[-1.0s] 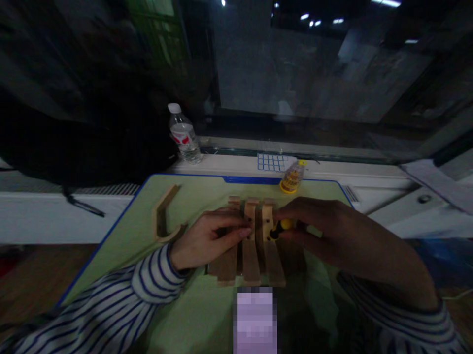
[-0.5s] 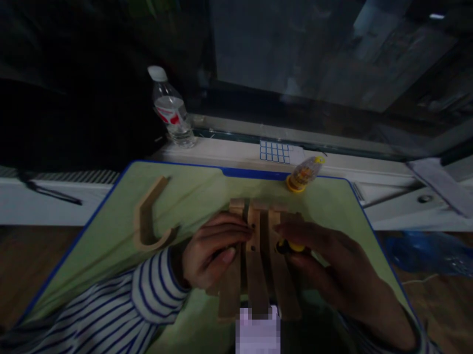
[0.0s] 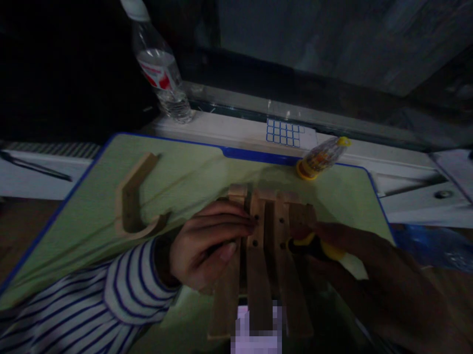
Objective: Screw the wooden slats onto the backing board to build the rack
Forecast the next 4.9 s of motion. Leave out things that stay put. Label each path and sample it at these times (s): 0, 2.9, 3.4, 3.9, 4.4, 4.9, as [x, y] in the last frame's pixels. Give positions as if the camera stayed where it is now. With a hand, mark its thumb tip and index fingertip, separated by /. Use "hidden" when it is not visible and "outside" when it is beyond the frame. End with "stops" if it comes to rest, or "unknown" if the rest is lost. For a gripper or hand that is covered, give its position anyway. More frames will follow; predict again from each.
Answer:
yellow and black screwdriver: [316, 246] [314, 243] [314, 241] [313, 240] [307, 240] [321, 247]
right hand: [321, 266]/[307, 231] [344, 266]/[308, 233] unknown

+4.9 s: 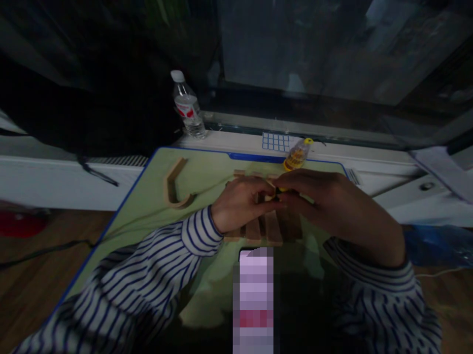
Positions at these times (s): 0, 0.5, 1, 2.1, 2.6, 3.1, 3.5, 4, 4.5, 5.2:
left hand: [281, 206]/[276, 198] [284, 207]/[278, 195] [279, 203]/[278, 209] [272, 205]/[280, 210] [277, 208]/[273, 200] [272, 205]/[277, 209] [275, 209]/[280, 204] [274, 205]/[278, 200] [276, 208]/[280, 203] [274, 203]/[281, 206]
right hand: [285, 198]/[271, 187] [283, 199]/[270, 189] [274, 198]/[276, 188] [274, 204]/[268, 190] [273, 207]/[266, 188] [280, 203]/[269, 188] [276, 205]/[273, 192] [281, 204]/[262, 184] [276, 202]/[272, 196] [280, 197]/[272, 189]

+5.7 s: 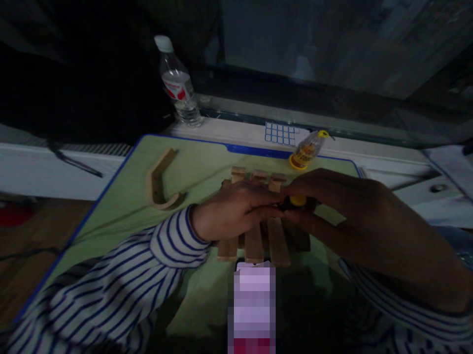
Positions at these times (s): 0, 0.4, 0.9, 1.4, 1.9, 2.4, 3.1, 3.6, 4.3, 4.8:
yellow and black screwdriver: [296, 202] [285, 208] [287, 212] [281, 208] [284, 206] [289, 205] [285, 203] [292, 200] [284, 202] [293, 201]
left hand: [280, 212]/[290, 213] [276, 214]/[290, 214] [262, 204]/[274, 206] [257, 204]/[268, 208] [259, 204]/[262, 213] [258, 205]/[261, 213] unknown
right hand: [295, 217]/[282, 198] [300, 223]/[269, 199] [293, 221]/[273, 202] [290, 218]/[269, 203] [299, 216]/[271, 193] [288, 218]/[268, 199] [300, 215]/[270, 194] [291, 212]/[279, 198] [298, 215]/[271, 180] [297, 211]/[281, 193]

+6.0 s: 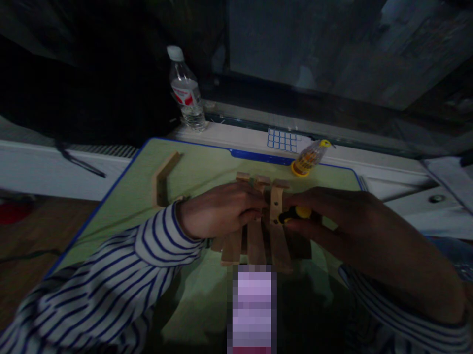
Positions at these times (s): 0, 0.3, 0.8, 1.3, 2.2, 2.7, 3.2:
left hand: [264, 214]/[266, 219] [275, 226]/[275, 217] [285, 223]/[282, 216] [290, 227]/[287, 211] [284, 224]/[286, 224] [256, 211]/[262, 213] unknown
right hand: [296, 224]/[282, 206] [292, 221]/[283, 207] [295, 223]/[286, 189] [309, 223]/[282, 205] [298, 229]/[285, 202] [312, 228]/[283, 202] [323, 244]/[295, 215]

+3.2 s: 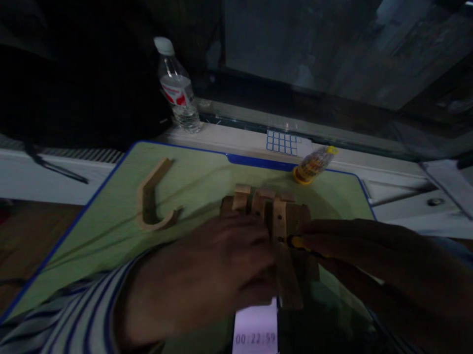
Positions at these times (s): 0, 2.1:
right hand: [341, 277]/[308, 243] [334, 275]/[300, 235]

